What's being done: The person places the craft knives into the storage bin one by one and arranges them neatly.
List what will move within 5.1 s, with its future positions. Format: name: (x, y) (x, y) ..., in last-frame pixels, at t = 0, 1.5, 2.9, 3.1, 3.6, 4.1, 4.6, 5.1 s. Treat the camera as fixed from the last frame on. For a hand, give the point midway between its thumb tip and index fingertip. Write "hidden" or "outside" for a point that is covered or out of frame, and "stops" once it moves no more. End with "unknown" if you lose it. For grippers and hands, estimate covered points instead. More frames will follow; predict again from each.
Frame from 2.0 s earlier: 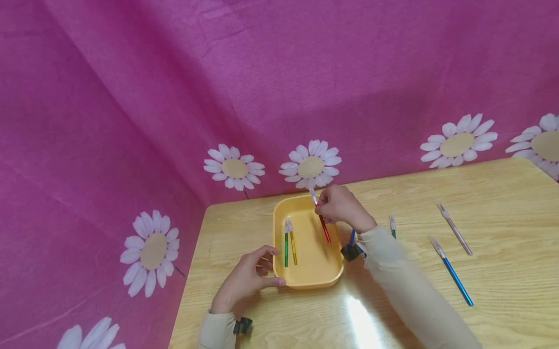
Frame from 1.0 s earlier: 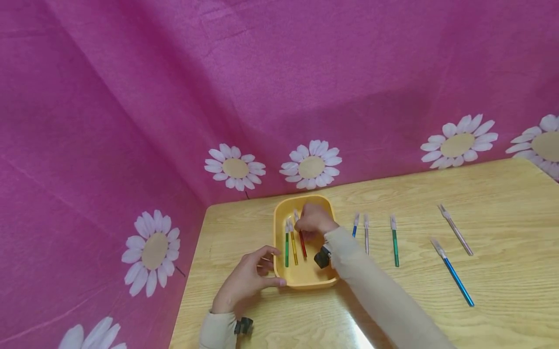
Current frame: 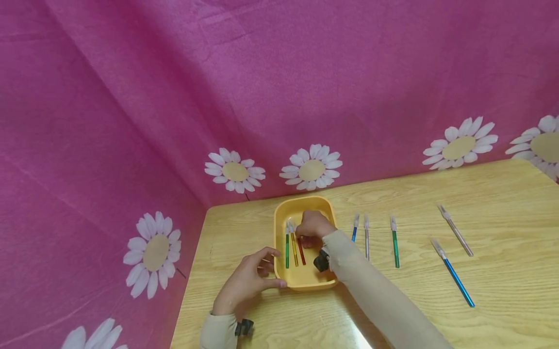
right hand: (304, 235) (354, 206) (452, 220) (453, 224) (452, 228) (452, 229) (453, 227) (446, 221)

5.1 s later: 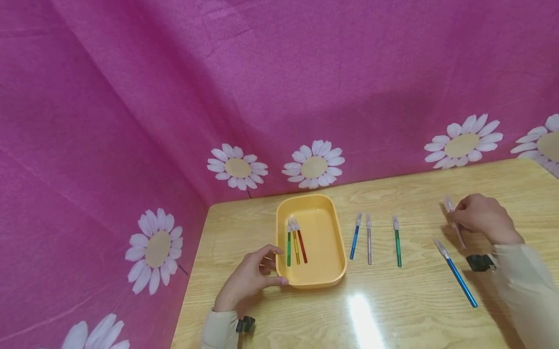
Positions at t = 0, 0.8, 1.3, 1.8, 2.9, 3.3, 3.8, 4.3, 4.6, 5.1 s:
pale pink craft knife: (456, 223) (426, 213) (392, 210) (359, 209) (309, 225) (306, 235) (307, 241) stops
right hand: (449, 219) (421, 209) (388, 206) (359, 206) (311, 221) (309, 226) (309, 231) (308, 228) (310, 223) (325, 212)

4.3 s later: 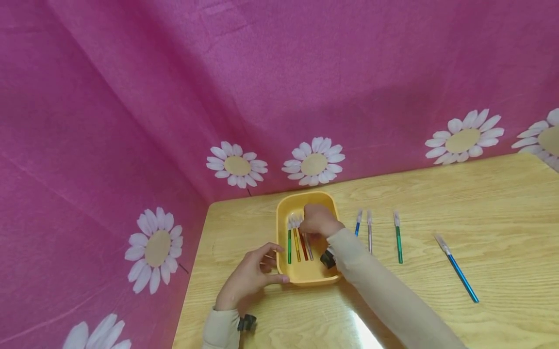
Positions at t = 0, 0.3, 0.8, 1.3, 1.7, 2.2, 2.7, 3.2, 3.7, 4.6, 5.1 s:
blue craft knife: (457, 268) (457, 268) (457, 268) (457, 268) (457, 268) (457, 268) (457, 268) (457, 268) (457, 268) (448, 252) (433, 239)
right hand: (309, 226) (310, 221) (326, 210) (359, 209) (390, 217) (425, 231) (444, 245) (447, 260) (449, 259) (442, 246) (428, 236)

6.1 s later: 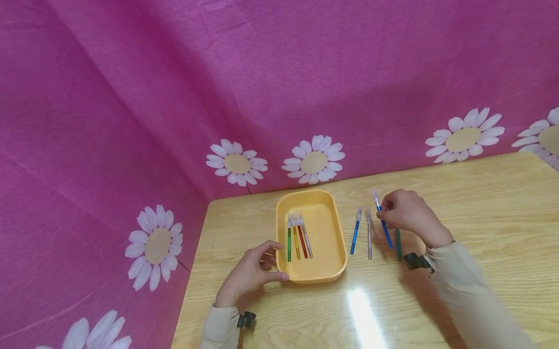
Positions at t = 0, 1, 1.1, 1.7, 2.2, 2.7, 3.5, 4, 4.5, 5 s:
blue craft knife: (383, 219) (319, 215) (316, 217) (311, 235) stops
right hand: (380, 215) (322, 211) (318, 213) (311, 223) (312, 225) (309, 222) (328, 211) (359, 205) (384, 214) (395, 226)

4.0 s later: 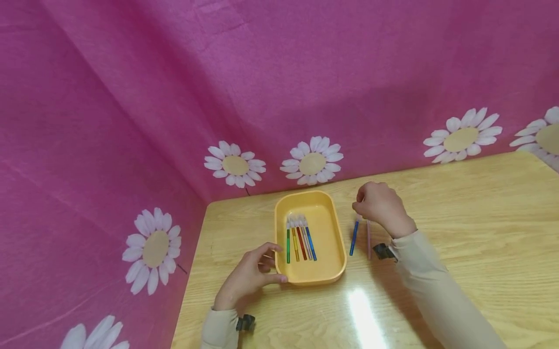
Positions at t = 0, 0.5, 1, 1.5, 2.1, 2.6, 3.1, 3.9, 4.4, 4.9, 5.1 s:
green craft knife: (397, 237) (397, 237) (397, 236) (399, 236) (400, 236) (398, 234) (383, 222) (350, 209) (328, 214) (311, 224) (310, 226)
right hand: (358, 206) (383, 214) (394, 226) (397, 230) (397, 230) (394, 226) (381, 217) (350, 204) (329, 208) (313, 216) (312, 217)

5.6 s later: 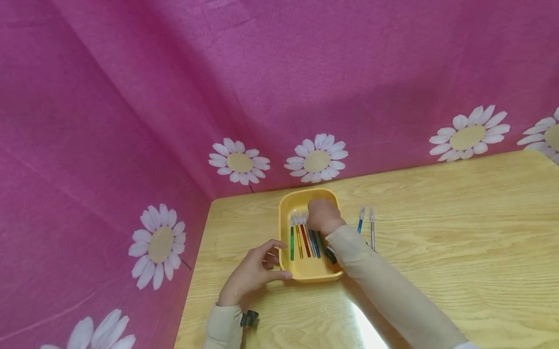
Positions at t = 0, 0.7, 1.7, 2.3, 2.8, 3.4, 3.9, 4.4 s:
right hand: (315, 220) (313, 220) (322, 213) (342, 203) (360, 206) (375, 217) (377, 224) (376, 226)

